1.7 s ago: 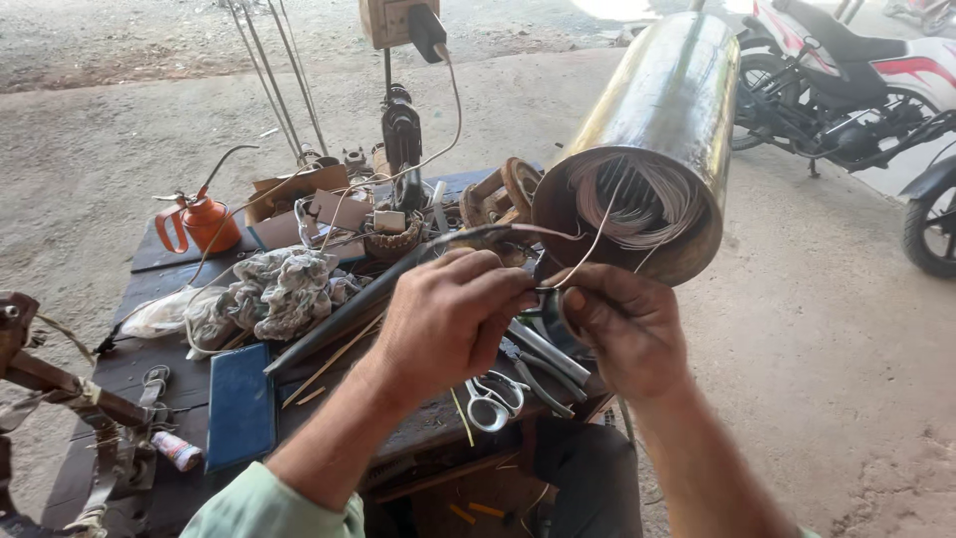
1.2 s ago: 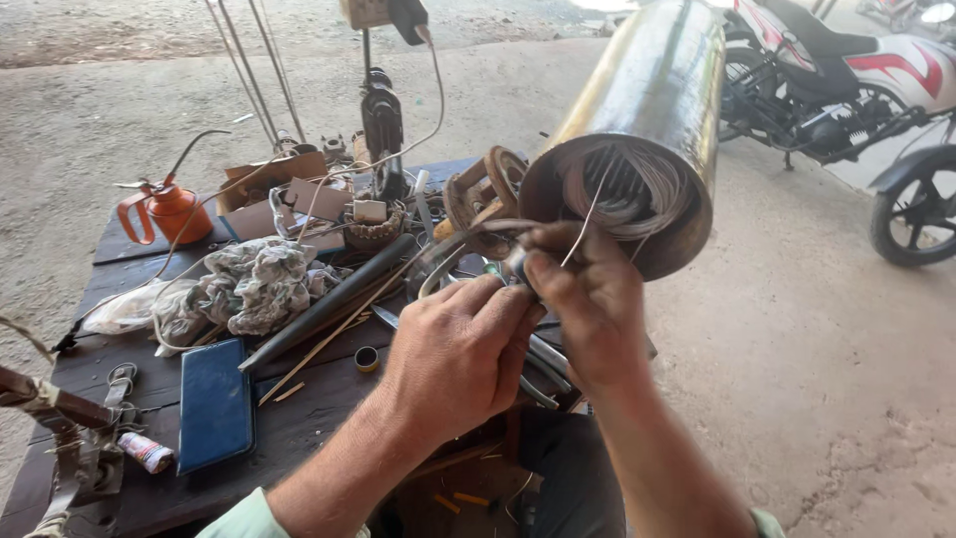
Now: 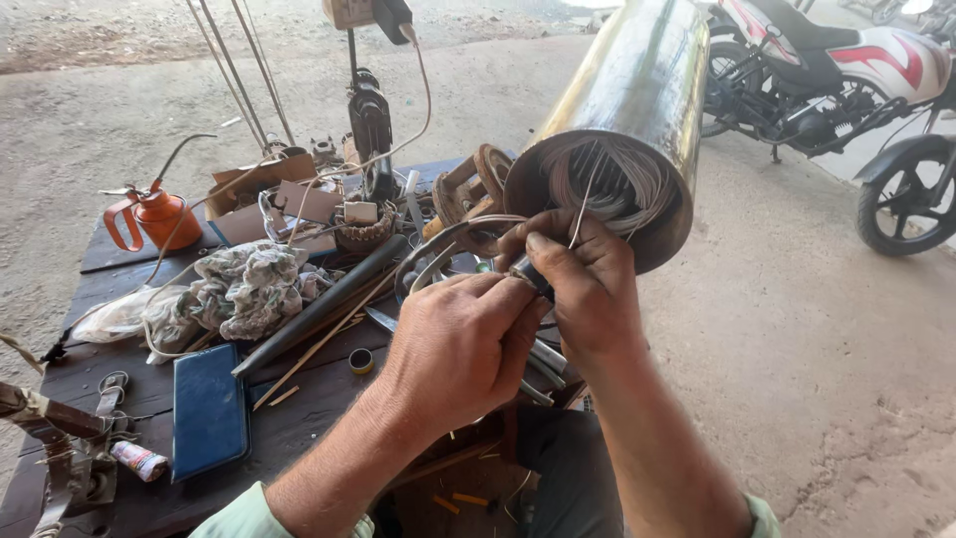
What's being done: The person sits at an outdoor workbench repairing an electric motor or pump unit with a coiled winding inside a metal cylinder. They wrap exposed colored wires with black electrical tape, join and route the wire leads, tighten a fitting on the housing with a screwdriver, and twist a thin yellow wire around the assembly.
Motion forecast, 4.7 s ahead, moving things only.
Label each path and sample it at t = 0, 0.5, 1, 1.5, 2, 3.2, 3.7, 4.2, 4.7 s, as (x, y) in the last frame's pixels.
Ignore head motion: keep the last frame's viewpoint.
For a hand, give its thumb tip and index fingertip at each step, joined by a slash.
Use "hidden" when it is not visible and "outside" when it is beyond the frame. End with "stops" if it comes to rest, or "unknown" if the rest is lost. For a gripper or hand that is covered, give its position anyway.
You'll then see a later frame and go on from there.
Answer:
black electrical tape roll: (535, 275) (555, 300) (503, 255) (520, 277) (507, 251) (526, 260) (558, 320) (570, 329) (529, 284)
cable with taped colored wire leads: (544, 288) (517, 269) (533, 291) (506, 288) (488, 295) (472, 303) (508, 313) (514, 310) (502, 311)
left hand: (539, 309)/(519, 315) (500, 280)/(500, 266) (518, 309)/(515, 286) (502, 296)/(507, 276) (537, 346)/(513, 255) (517, 375)/(467, 249) (548, 337)/(509, 257) (556, 323)/(567, 312) (518, 304)/(547, 289)
right hand: (536, 239)/(518, 244) (566, 267)/(545, 263) (550, 253)/(536, 251) (528, 319)/(508, 276) (538, 274)/(522, 234) (546, 299)/(539, 263) (540, 297)/(568, 286) (577, 297)/(550, 289) (561, 298)/(568, 282)

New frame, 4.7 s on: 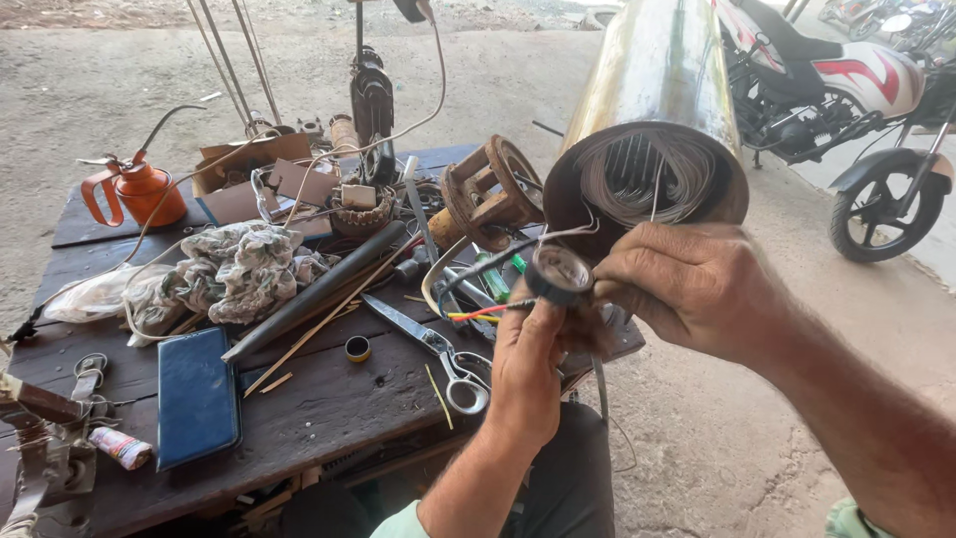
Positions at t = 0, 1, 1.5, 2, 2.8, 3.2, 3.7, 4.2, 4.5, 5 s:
black electrical tape roll: (559, 275) (555, 310) (552, 315) (550, 319) (571, 340) (540, 295) (566, 340) (531, 297) (547, 346) (533, 340)
cable with taped colored wire leads: (535, 302) (526, 310) (542, 308) (533, 312) (533, 313) (538, 304) (543, 314) (551, 308) (542, 324) (532, 325)
left hand: (549, 295)/(576, 281) (551, 305)/(581, 326) (572, 305)/(568, 265) (551, 317)/(574, 346) (562, 331)/(563, 309) (515, 318)/(536, 280) (563, 324)/(563, 294) (491, 321)/(523, 270) (557, 345)/(564, 274) (511, 330)/(543, 356)
right hand: (597, 290)/(606, 274) (595, 304)/(582, 281) (582, 303)/(591, 276) (588, 319)/(576, 292) (586, 318)/(559, 294) (562, 324)/(581, 292) (571, 316)/(564, 293) (545, 321)/(569, 300) (552, 306)/(582, 307) (564, 351)/(545, 315)

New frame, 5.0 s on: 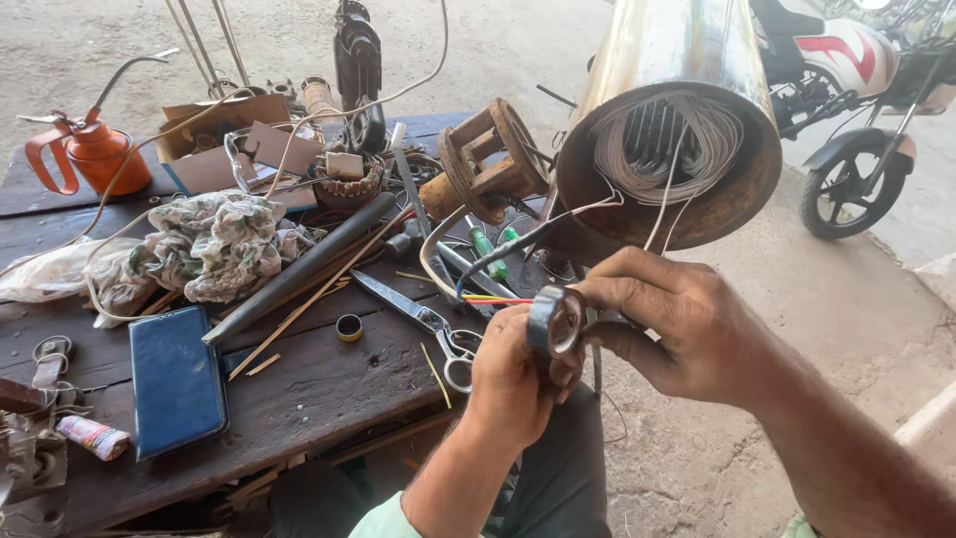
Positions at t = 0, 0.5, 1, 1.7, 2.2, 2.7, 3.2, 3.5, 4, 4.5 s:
black electrical tape roll: (556, 321) (548, 333) (540, 345) (550, 339) (524, 304) (514, 308) (503, 313) (503, 329) (503, 355) (499, 341)
left hand: (532, 311)/(566, 338) (564, 354)/(584, 253) (542, 328)/(559, 339) (546, 318)/(553, 289) (473, 299)/(537, 272) (546, 318)/(553, 283) (486, 307)/(530, 287) (537, 319)/(562, 249) (507, 339)/(525, 322) (490, 315)/(525, 248)
right hand: (593, 334)/(576, 296) (578, 281)/(616, 301) (591, 332)/(575, 299) (565, 310)/(569, 287) (561, 323)/(576, 292) (558, 314)/(569, 285) (547, 330)/(563, 296) (532, 290)/(569, 305) (568, 331)/(549, 307) (532, 296)/(557, 306)

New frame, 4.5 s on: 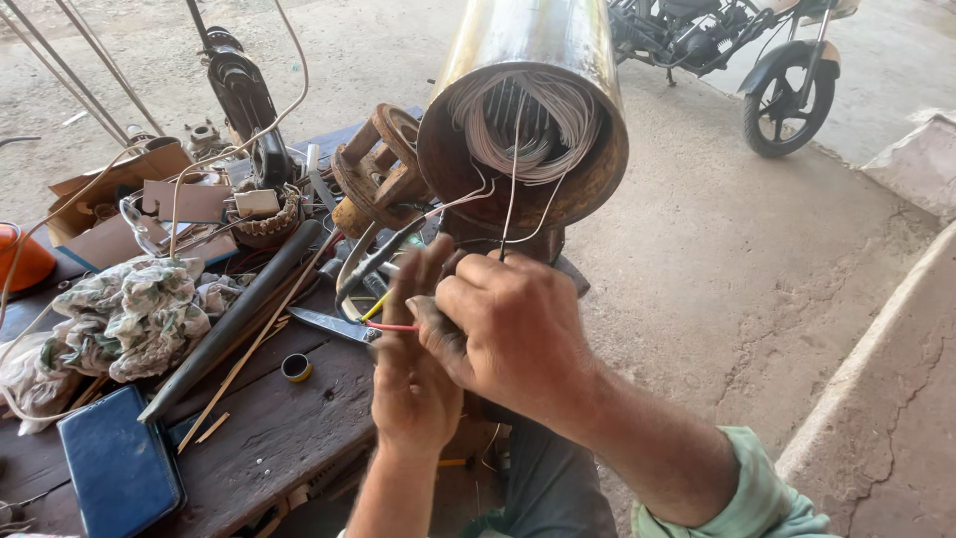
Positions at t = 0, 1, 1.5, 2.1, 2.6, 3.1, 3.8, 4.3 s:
black electrical tape roll: (402, 364) (373, 343) (346, 335) (416, 358) (432, 411) (442, 441) (349, 446) (282, 450)
cable with taped colored wire leads: (439, 326) (435, 299) (447, 308) (439, 314) (459, 291) (481, 295) (411, 306) (411, 306)
left hand: (366, 348)/(408, 263) (368, 343)/(403, 357) (379, 359)/(351, 348) (398, 353)/(369, 326) (384, 321)/(413, 302) (449, 343)/(426, 325) (370, 370)/(262, 321) (242, 393)/(226, 379)
right hand: (421, 312)/(450, 315) (470, 301)/(467, 269) (436, 327)/(432, 305) (425, 337)/(391, 320) (464, 445)/(451, 444) (432, 439)/(427, 429) (383, 382)/(356, 345) (298, 467)/(286, 426)

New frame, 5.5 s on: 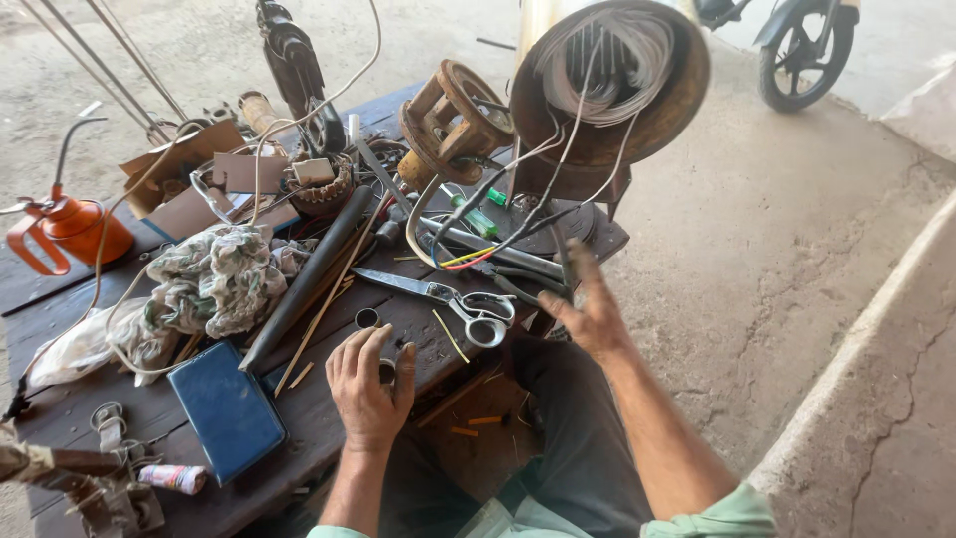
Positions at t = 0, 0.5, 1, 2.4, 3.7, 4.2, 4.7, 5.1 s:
cable with taped colored wire leads: (515, 236) (519, 234) (634, 217) (665, 192) (592, 226) (611, 222) (624, 203) (627, 190)
left hand: (410, 348)/(386, 330) (445, 309)/(408, 272) (593, 320)/(526, 235) (531, 231)/(540, 216) (522, 286)/(528, 264) (511, 259)/(516, 224) (513, 263)/(533, 242) (503, 262)/(520, 240)
right hand: (545, 297)/(573, 241) (567, 300)/(579, 271) (628, 255)/(631, 206) (642, 236)/(612, 160) (544, 241)/(535, 231) (556, 256)/(566, 177) (568, 279)/(628, 99) (589, 235)/(605, 117)

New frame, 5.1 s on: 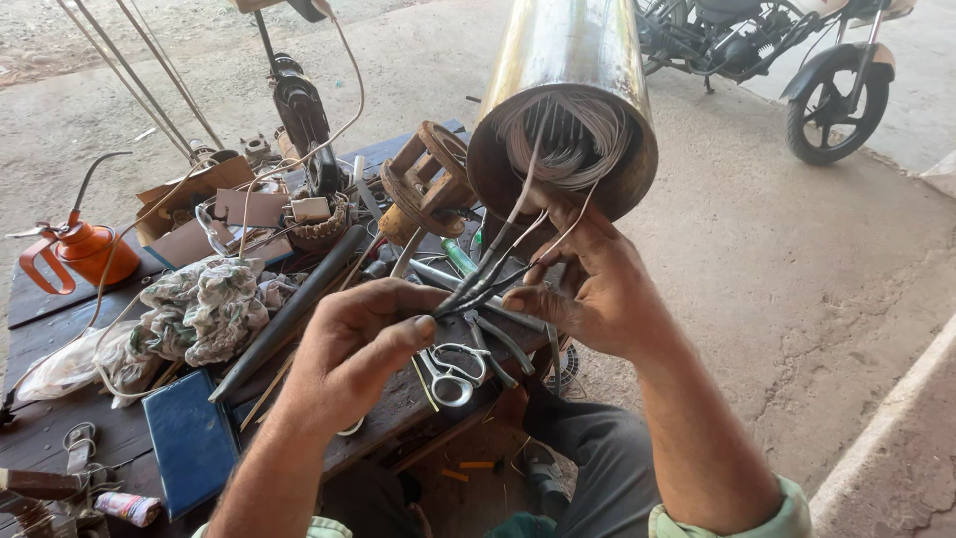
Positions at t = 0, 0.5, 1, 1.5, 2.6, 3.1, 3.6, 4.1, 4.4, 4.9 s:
cable with taped colored wire leads: (481, 290) (478, 300) (486, 311) (546, 322) (605, 267) (596, 263) (577, 254) (561, 247) (562, 237) (561, 236)
left hand: (424, 329)/(446, 307) (421, 331)/(434, 328) (410, 353)/(440, 320) (474, 371)/(503, 345) (534, 305)/(566, 269) (541, 285)/(568, 259) (517, 263)/(543, 243) (510, 248)/(529, 224) (509, 235)/(527, 209) (510, 233)/(531, 207)
right hand: (514, 308)/(534, 192) (507, 302)/(522, 248) (533, 292)/(533, 255) (591, 298)/(584, 249) (682, 122)/(697, 106) (664, 179)/(683, 154) (621, 296)/(632, 200) (613, 287)/(620, 181) (613, 237)/(623, 178) (641, 222)/(626, 190)

